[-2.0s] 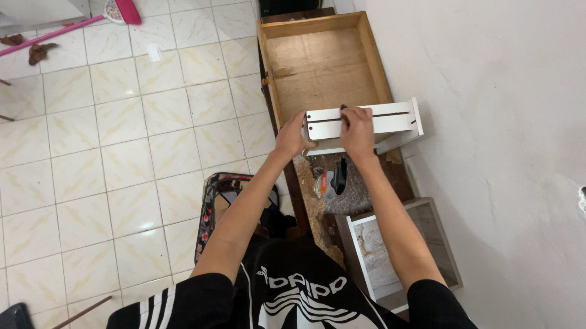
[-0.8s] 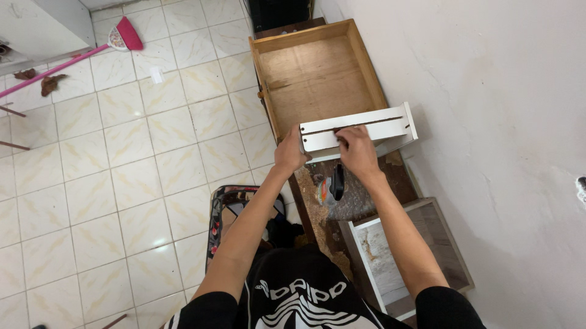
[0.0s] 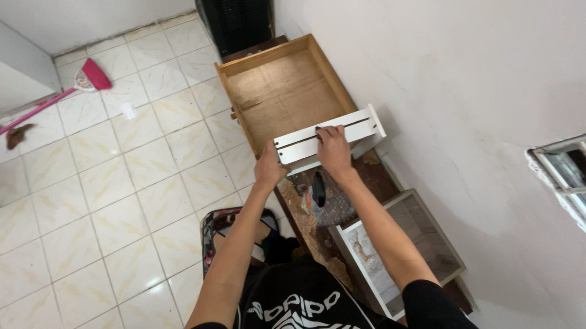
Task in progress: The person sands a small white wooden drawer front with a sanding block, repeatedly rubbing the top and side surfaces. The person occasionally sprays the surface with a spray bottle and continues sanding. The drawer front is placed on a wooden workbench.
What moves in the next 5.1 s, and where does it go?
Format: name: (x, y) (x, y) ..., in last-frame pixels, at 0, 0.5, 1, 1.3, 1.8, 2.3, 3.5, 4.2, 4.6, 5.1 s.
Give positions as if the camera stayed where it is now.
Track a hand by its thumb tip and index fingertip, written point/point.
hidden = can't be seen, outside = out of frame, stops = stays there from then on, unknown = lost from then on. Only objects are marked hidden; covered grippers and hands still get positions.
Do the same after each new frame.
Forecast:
dark red sanding pad: (320, 133) (317, 151) (308, 138) (336, 130) (306, 149) (287, 151) (321, 129) (312, 128) (292, 152) (277, 143)
right hand: (322, 142)/(318, 132) (322, 158)/(314, 152) (316, 147)/(312, 139) (337, 139)/(333, 132) (312, 155)/(307, 147) (293, 162)/(287, 154) (324, 134)/(319, 126) (314, 132)/(311, 124) (297, 160)/(291, 152) (284, 154)/(278, 145)

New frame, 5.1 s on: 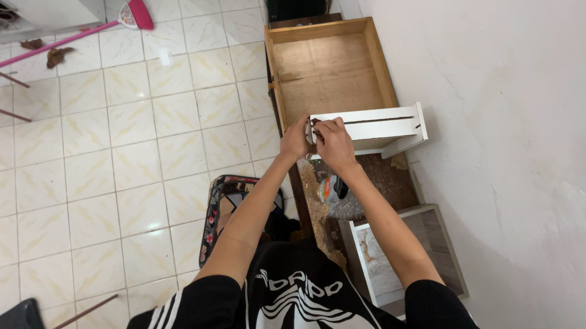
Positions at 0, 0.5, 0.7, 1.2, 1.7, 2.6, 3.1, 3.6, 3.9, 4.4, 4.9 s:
dark red sanding pad: (316, 126) (325, 126) (339, 133) (321, 129) (348, 119) (318, 135) (410, 115) (403, 128) (396, 111) (401, 115) (381, 122)
right hand: (320, 139)/(317, 128) (327, 137)/(325, 128) (340, 141)/(337, 132) (326, 141)/(321, 131) (349, 124)/(347, 116) (323, 144)/(318, 136) (406, 124)/(407, 116) (399, 142)/(402, 133) (393, 124)/(393, 116) (400, 126)/(396, 117) (383, 141)/(379, 129)

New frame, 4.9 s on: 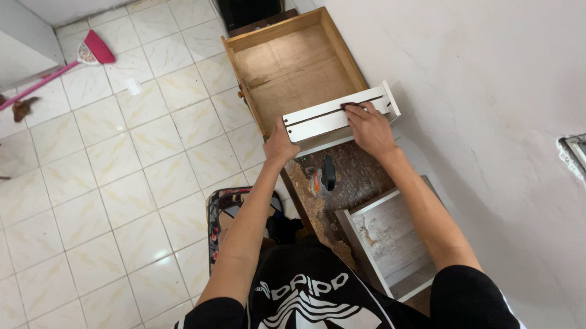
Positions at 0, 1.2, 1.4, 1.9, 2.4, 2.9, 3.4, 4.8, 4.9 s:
dark red sanding pad: (348, 107) (303, 110) (314, 120) (291, 122) (291, 110) (342, 100) (316, 121) (351, 97) (326, 99)
right hand: (354, 125)/(347, 114) (314, 119)/(307, 114) (322, 127)/(314, 120) (303, 131)/(293, 126) (300, 118)/(292, 113) (344, 109)/(339, 101) (327, 129)/(318, 123) (351, 109)/(347, 99) (332, 110)/(325, 101)

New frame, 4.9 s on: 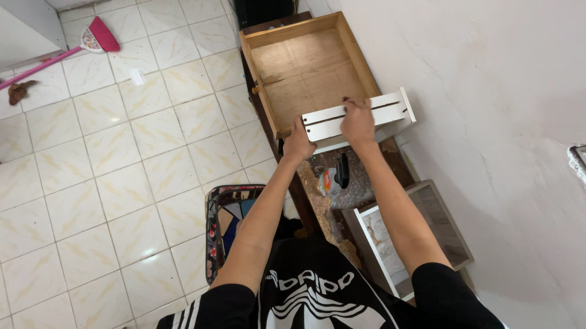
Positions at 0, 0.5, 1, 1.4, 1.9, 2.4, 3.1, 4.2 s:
small white drawer: (357, 122) (355, 122) (353, 124) (356, 126) (357, 122) (356, 124) (361, 127) (336, 132)
dark red sanding pad: (346, 101) (365, 112) (344, 116) (396, 107) (320, 127) (323, 112) (365, 118) (389, 133)
left hand: (314, 146)/(300, 116) (315, 148)/(300, 118) (315, 147)/(301, 118) (315, 150)/(302, 119) (314, 148)/(300, 118) (316, 149)/(302, 119) (319, 151)/(304, 117) (356, 138)/(356, 93)
right hand: (351, 112)/(344, 103) (370, 124)/(365, 117) (353, 130)/(346, 121) (390, 122)/(394, 110) (330, 144)/(321, 134) (331, 125)/(324, 115) (365, 132)/(362, 124) (382, 139)/(390, 129)

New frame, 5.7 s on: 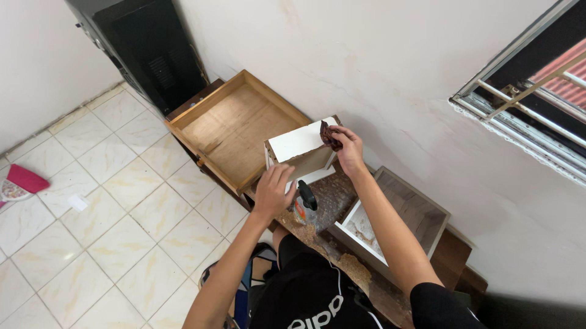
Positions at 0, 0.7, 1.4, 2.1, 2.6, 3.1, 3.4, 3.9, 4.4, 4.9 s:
dark red sanding pad: (329, 135) (320, 144) (319, 149) (307, 145) (309, 142) (311, 143) (311, 144) (311, 146) (320, 151) (336, 165)
spray bottle with black trigger: (305, 203) (304, 199) (294, 188) (292, 183) (293, 181) (293, 182) (294, 183) (295, 185) (306, 187) (297, 200)
left hand: (296, 183)/(291, 167) (310, 209)/(290, 179) (303, 176)/(297, 157) (302, 167)/(299, 157) (304, 161)/(301, 156) (306, 163)/(302, 157) (307, 164)/(304, 158) (309, 166)/(304, 157) (321, 182)/(306, 160) (313, 197)/(294, 174)
right hand: (335, 133)/(331, 128) (325, 143)/(319, 135) (324, 149)/(319, 140) (313, 146)/(307, 134) (314, 147)/(308, 134) (316, 146)/(311, 132) (316, 147)/(311, 134) (318, 148)/(313, 135) (325, 154)/(321, 140) (343, 167)/(338, 153)

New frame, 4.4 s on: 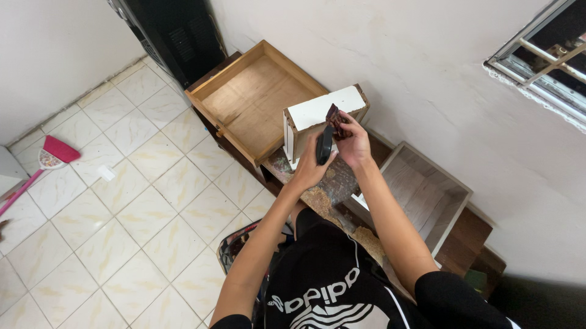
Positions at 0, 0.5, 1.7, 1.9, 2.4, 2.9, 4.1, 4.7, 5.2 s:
dark red sanding pad: (338, 122) (354, 138) (337, 97) (331, 115) (325, 111) (323, 105) (302, 113) (296, 116) (295, 109)
spray bottle with black trigger: (322, 160) (312, 174) stops
left hand: (338, 153)/(323, 131) (329, 170)/(311, 147) (332, 135)/(301, 105) (329, 129)/(300, 105) (329, 126)/(301, 103) (328, 127)/(300, 102) (318, 129)/(282, 108) (311, 136)/(282, 110) (305, 135)/(285, 110)
right hand: (343, 125)/(339, 111) (361, 139)/(357, 126) (344, 110)/(334, 100) (346, 124)/(334, 115) (341, 121)/(329, 113) (329, 117)/(327, 109) (317, 120)/(306, 114) (308, 123)/(298, 118) (304, 113)/(296, 110)

